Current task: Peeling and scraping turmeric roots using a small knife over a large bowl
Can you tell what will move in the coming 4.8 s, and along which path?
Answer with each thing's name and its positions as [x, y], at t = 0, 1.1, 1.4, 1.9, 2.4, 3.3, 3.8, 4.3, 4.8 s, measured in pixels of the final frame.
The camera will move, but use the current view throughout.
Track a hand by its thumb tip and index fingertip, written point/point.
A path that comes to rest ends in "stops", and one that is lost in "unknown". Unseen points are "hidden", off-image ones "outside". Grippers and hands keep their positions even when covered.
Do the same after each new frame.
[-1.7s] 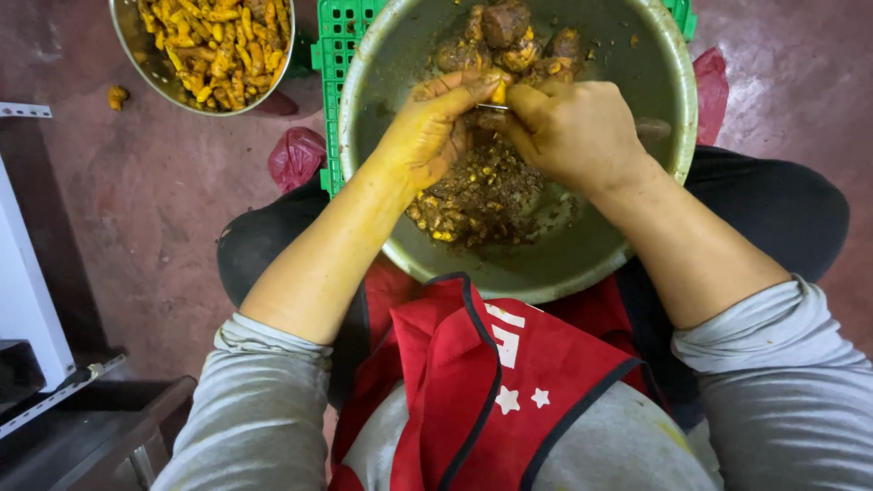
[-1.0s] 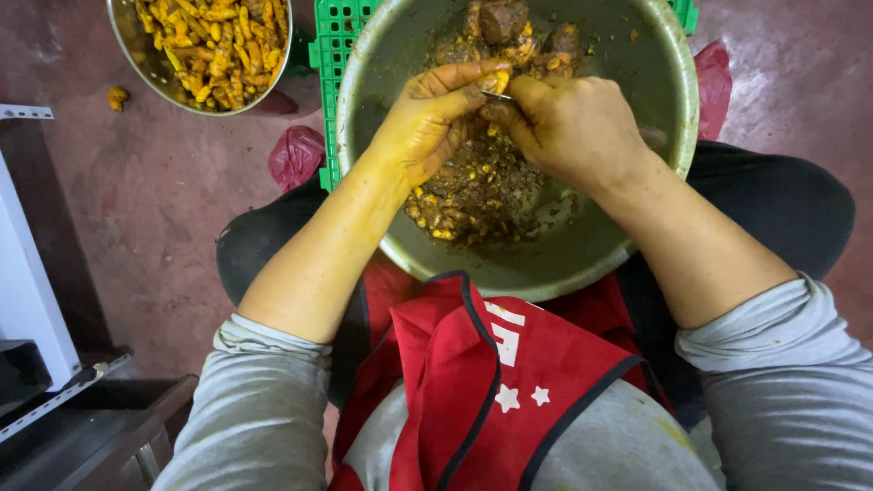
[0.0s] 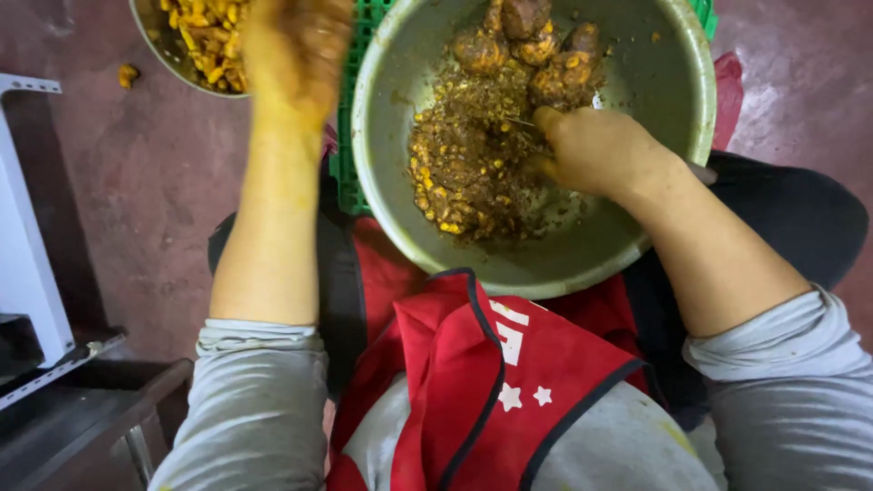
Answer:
small knife with brown handle: [527, 124] [535, 93] [523, 97] [523, 110] [531, 84] [525, 96] [530, 92] [527, 99] [527, 84]
small slender turmeric piece: hidden [506, 120] [512, 108] [511, 96] [512, 89] [511, 77] [514, 81] [513, 84] [515, 94]
right hand: [531, 164]/[556, 137] [521, 144]/[552, 102] [511, 125]/[550, 100] [516, 120]/[551, 111] [517, 111]/[549, 86] [515, 105]/[551, 99] [508, 111]/[546, 89] [508, 113]/[544, 92] [509, 111]/[544, 81]

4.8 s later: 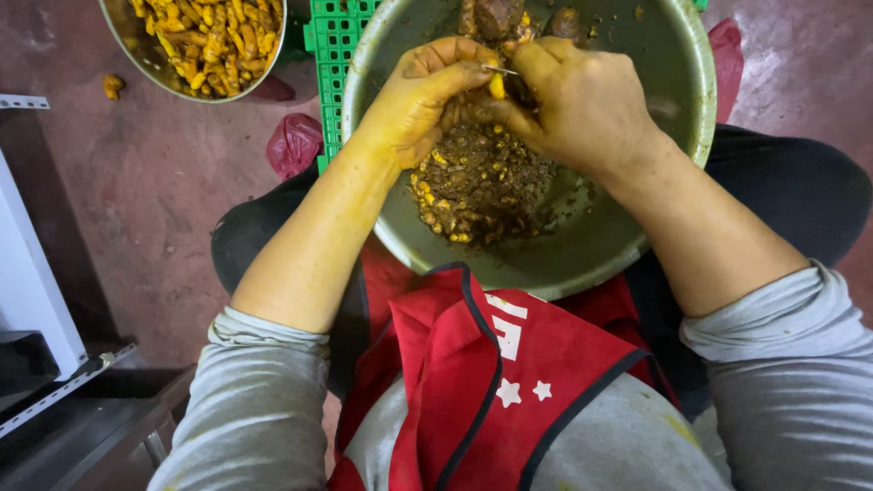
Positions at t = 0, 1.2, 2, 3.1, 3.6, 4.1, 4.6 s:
small slender turmeric piece: [496, 85] [496, 65] [495, 72] [496, 72] [493, 65] [497, 64] [490, 59]
left hand: [491, 74]/[489, 66] [489, 69]/[506, 47] [489, 67]/[496, 51] [490, 70]/[497, 40] [484, 66]/[488, 43] [488, 69]/[496, 41] [491, 67]/[488, 58]
right hand: [492, 102]/[526, 68] [497, 93]/[528, 74] [498, 99]/[533, 85] [492, 97]/[534, 63] [503, 91]/[529, 78] [496, 91]/[531, 72] [502, 87]/[524, 53]

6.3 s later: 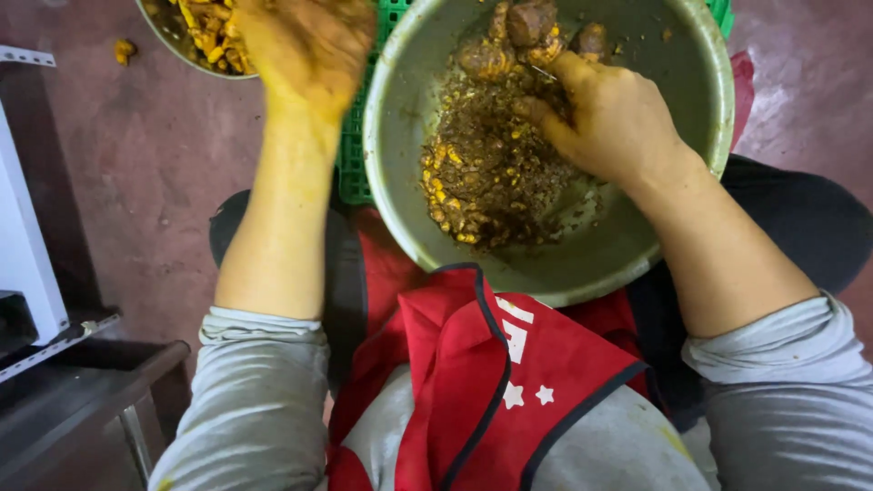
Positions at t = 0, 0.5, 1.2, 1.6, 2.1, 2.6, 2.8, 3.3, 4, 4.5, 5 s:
small knife with brown handle: [546, 74] [527, 81] [545, 101] [551, 105] [558, 109] [550, 67] [553, 61] [554, 64] [558, 71] [552, 82] [550, 94]
right hand: [527, 107]/[536, 59] [515, 120]/[541, 80] [537, 140]/[566, 108] [542, 137]/[569, 112] [540, 139]/[575, 108] [527, 105]/[570, 74] [536, 98]/[573, 71] [533, 101]/[570, 69] [536, 100]/[569, 73] [541, 102]/[566, 71] [532, 105]/[569, 91]

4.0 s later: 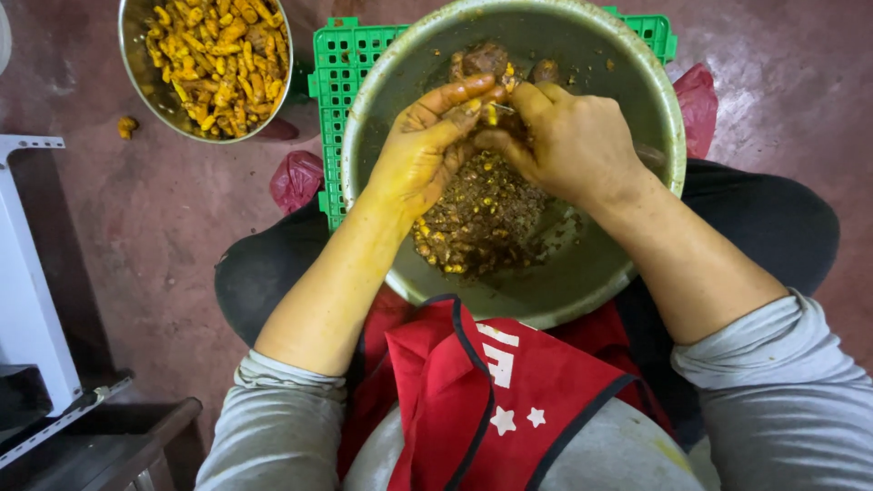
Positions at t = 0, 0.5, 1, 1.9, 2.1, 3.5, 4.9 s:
small knife with brown handle: [506, 108] [503, 117] [502, 129] [508, 113] hidden [514, 116] [496, 129]
left hand: [479, 114]/[490, 84] [484, 120]/[492, 92] [482, 116]/[488, 97] [478, 118]/[474, 90] stops
right hand: [490, 135]/[517, 108] [495, 136]/[515, 106] [486, 140]/[519, 124] [488, 122]/[481, 67] [497, 108]/[481, 71] [489, 117]/[482, 62] [485, 137]/[514, 124]

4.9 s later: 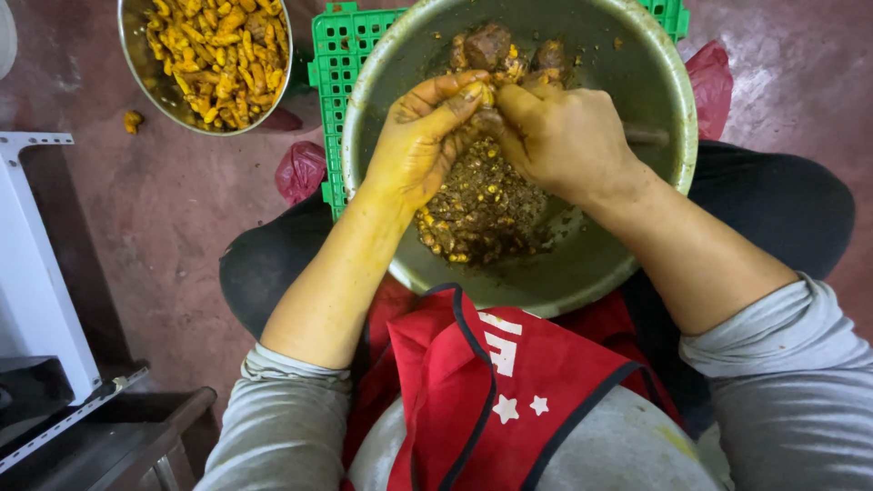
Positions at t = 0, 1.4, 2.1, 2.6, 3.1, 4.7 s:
small knife with brown handle: [496, 113] [493, 120] [502, 86] [489, 118] [496, 110] [507, 139]
left hand: [475, 101]/[477, 78] [477, 100]/[478, 82] [478, 101]/[479, 79] [476, 100]/[475, 79] [479, 106]/[482, 77] [270, 15]/[263, 14]
right hand: [485, 122]/[515, 108] [488, 126]/[516, 115] [486, 124]/[522, 92] [487, 125]/[513, 113] [492, 126]/[505, 98] [489, 159]/[524, 143]

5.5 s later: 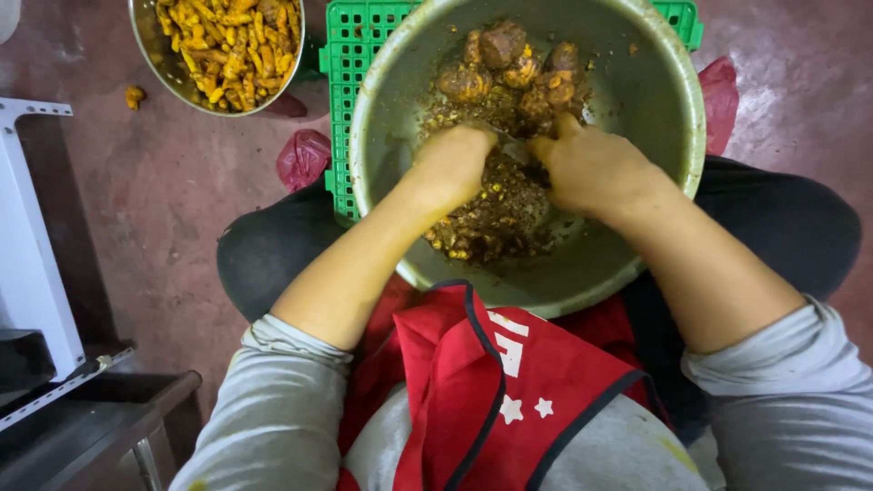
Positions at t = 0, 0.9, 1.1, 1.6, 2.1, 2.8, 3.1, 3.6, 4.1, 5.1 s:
small knife with brown handle: [521, 147] [526, 110] [524, 65] [495, 82] [490, 83] [469, 139] [478, 123] [478, 97] [465, 136] [474, 118]
long turmeric root: hidden [474, 128] [471, 107] [467, 101] [459, 99] [453, 95] [451, 94] [453, 98] [452, 92] [447, 91]
left hand: [475, 169]/[486, 163] [474, 105]/[478, 88] [468, 80]/[476, 69] [396, 34]/[492, 40] [367, 33]/[495, 40] [363, 44]/[486, 55] [355, 44]/[475, 44] [356, 32]/[483, 52] [352, 35]/[476, 50] [345, 40]/[466, 45]
right hand: [553, 193]/[548, 162] [567, 143]/[559, 128] [533, 114]/[535, 102] [520, 121]/[533, 109] [518, 123]/[525, 124] [493, 186]/[507, 174] [503, 169]/[513, 164] [503, 144]/[518, 138] [486, 177]/[497, 165] [494, 170]/[500, 156]

